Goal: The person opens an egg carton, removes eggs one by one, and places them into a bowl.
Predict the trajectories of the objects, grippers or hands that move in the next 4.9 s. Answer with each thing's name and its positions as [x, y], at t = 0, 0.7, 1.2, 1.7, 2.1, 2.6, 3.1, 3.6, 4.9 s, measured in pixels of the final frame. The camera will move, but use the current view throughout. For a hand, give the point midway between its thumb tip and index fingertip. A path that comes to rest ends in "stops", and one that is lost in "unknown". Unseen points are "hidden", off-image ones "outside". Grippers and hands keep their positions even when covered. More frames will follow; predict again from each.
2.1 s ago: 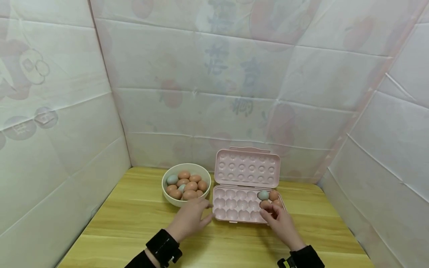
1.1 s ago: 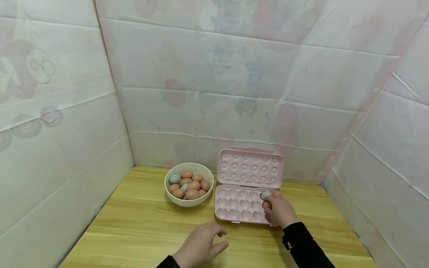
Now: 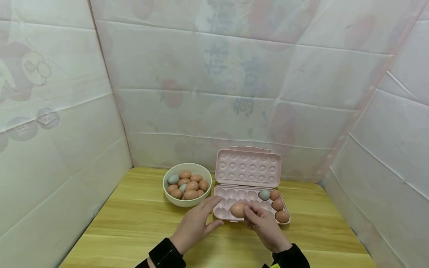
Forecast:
brown egg: [238, 210] [229, 217] [216, 204] [183, 181] [181, 178] [179, 178] [180, 180] stops
left hand: [219, 213] [227, 221] [213, 207] [179, 182] [176, 179] [174, 181] [177, 178] [215, 223] [215, 233]
right hand: [240, 211] [227, 215] [233, 214] [246, 212] [248, 212] [249, 212] [260, 205] [263, 192] [264, 194]

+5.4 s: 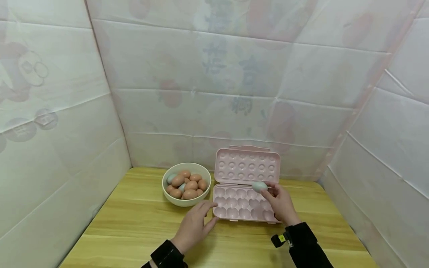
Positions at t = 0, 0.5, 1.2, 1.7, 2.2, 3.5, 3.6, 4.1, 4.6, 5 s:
pale blue-green egg: [259, 187] [240, 202] [232, 211] [228, 207] [198, 183] [192, 171] stops
left hand: [215, 215] [229, 207] [231, 214] [225, 211] [196, 187] [189, 173] [189, 174] [188, 174] [189, 174] [198, 177]
right hand: [260, 189] [241, 205] [232, 210] [233, 211] [241, 214] [247, 218] [247, 218] [247, 219] [246, 219] [254, 216]

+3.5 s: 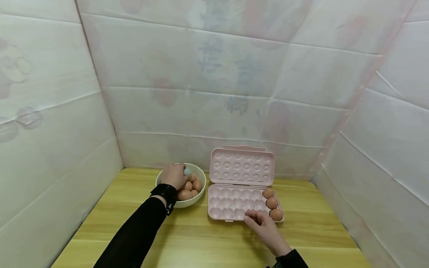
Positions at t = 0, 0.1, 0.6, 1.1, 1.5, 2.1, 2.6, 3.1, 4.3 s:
left hand: [183, 173] [184, 175] [183, 175] [184, 174] [193, 177] [202, 228] [205, 236] [206, 237] [208, 237]
right hand: [243, 219] [243, 218] [243, 219] [242, 220] [249, 216] [275, 209] [274, 211] stops

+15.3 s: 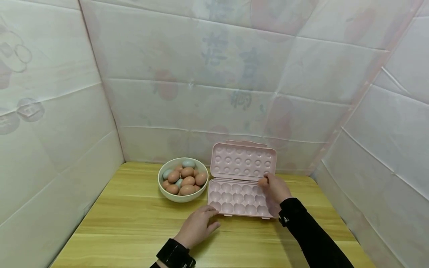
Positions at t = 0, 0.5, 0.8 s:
brown egg: [263, 182] [220, 173] [202, 179]
right hand: [261, 180] [218, 173] [200, 178]

